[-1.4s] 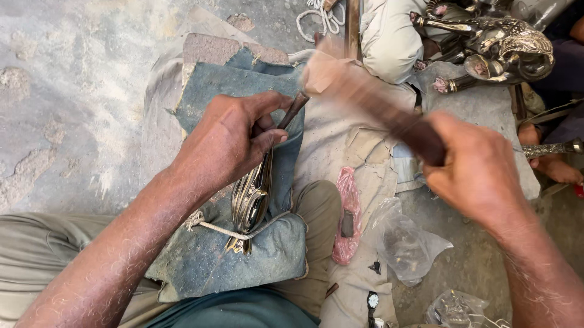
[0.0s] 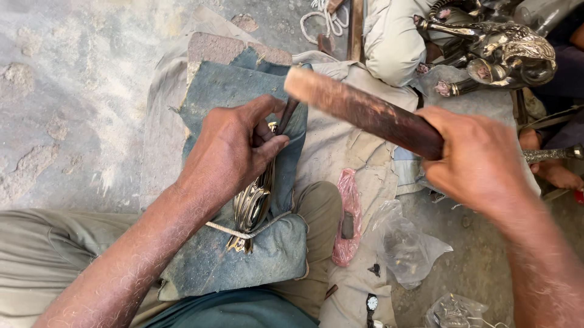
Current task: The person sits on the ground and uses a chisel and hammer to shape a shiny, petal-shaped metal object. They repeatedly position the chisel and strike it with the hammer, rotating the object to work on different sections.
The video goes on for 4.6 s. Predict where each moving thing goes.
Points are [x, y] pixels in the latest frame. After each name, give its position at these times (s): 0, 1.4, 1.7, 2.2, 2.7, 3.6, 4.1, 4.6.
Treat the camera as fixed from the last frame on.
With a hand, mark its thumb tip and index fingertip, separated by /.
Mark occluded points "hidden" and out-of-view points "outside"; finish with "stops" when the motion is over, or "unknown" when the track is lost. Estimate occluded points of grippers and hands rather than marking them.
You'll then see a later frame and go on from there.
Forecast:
wooden mallet stick: [374, 117] [365, 101] [412, 77] [430, 81] [372, 109] [389, 94] [367, 132] [361, 118]
small steel chisel: [285, 118] [286, 125] [284, 124] [289, 126] [286, 125] [288, 126] [287, 132] [279, 133]
left hand: [283, 143]/[283, 109] [285, 148]/[287, 118] [283, 147]/[281, 117] [285, 150]/[286, 117] [284, 150]/[282, 120] [284, 153]/[282, 125] [284, 158]/[285, 124] [282, 158]/[279, 127]
right hand: [420, 147]/[411, 126] [407, 154]/[405, 128] [405, 148]/[401, 126] [405, 150]/[403, 124] [402, 151]/[397, 127] [416, 156]/[412, 137] [408, 167]/[403, 144] [412, 158]/[408, 137]

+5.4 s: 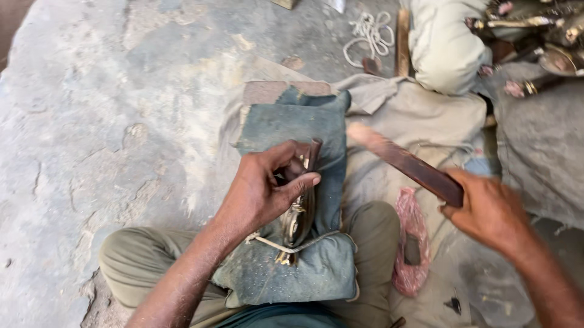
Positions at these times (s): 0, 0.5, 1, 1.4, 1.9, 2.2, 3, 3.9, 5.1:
wooden mallet stick: [409, 167] [386, 229] [390, 220] [390, 213] [392, 213] [398, 233] [399, 241] [438, 188] [508, 180]
small steel chisel: [311, 159] [273, 235] hidden hidden hidden hidden [279, 193] [311, 181] [305, 183]
left hand: [312, 183]/[311, 156] [283, 257]/[284, 247] outside outside outside outside [284, 215]/[284, 184] [301, 198]/[308, 168] [301, 202]/[306, 175]
right hand: [439, 209]/[441, 182] [368, 255]/[374, 247] [375, 245]/[381, 234] [376, 239]/[379, 232] [378, 239]/[388, 227] [377, 252]/[395, 228] [385, 272]/[391, 243] [441, 245]/[467, 220] [448, 234]/[475, 216]

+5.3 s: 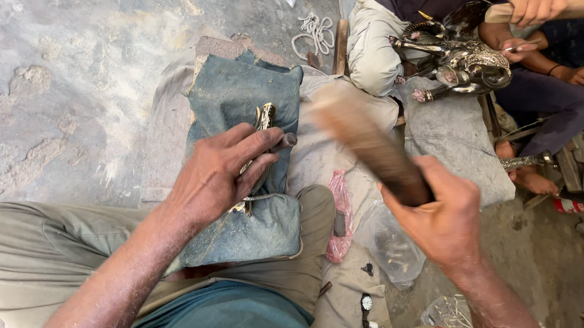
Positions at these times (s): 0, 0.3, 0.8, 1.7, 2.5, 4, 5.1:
wooden mallet stick: [376, 150] [400, 136] [399, 141] [465, 119] [361, 140] [395, 110] [371, 132]
small steel chisel: [282, 144] [280, 137] [281, 138] [261, 140] [269, 142] [259, 146] [257, 149]
left hand: [275, 156]/[281, 133] [275, 155]/[280, 128] [273, 157]/[283, 133] [263, 163]/[264, 130] [261, 163]/[268, 135] [259, 165]/[260, 139] [259, 168]/[259, 144]
right hand: [388, 185]/[407, 167] [394, 185]/[411, 172] [385, 189]/[401, 183] [394, 194]/[413, 156] [388, 179]/[388, 157] [392, 168]/[397, 148] [390, 179]/[385, 148]

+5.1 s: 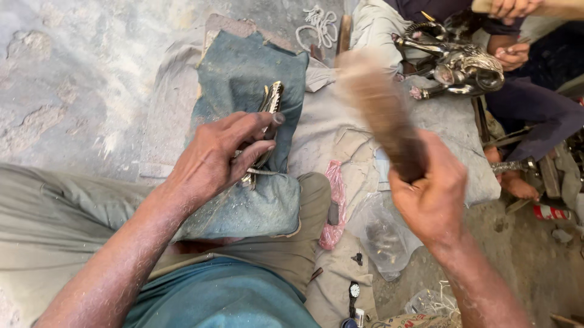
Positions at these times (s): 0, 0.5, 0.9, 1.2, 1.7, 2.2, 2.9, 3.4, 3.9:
wooden mallet stick: [385, 118] [372, 139] [335, 144] [342, 156] [349, 160] [347, 170] [334, 173] [319, 174] [327, 182]
small steel chisel: [272, 127] [275, 138] [256, 137] [252, 144] [247, 153] [253, 156] hidden hidden hidden
left hand: [272, 146]/[274, 122] [269, 152]/[273, 133] [263, 152]/[262, 133] [258, 155]/[261, 141] [253, 158]/[251, 143] [250, 162]/[255, 147] [242, 170]/[246, 150] [244, 169]/[247, 150] [242, 174]/[247, 155]
right hand: [400, 166]/[398, 135] [402, 169]/[402, 139] [395, 165]/[395, 141] [394, 171]/[388, 146] [393, 167]/[388, 143] [391, 163]/[393, 157] [391, 165]/[395, 158] [393, 166]/[397, 163] [391, 169]/[396, 163]

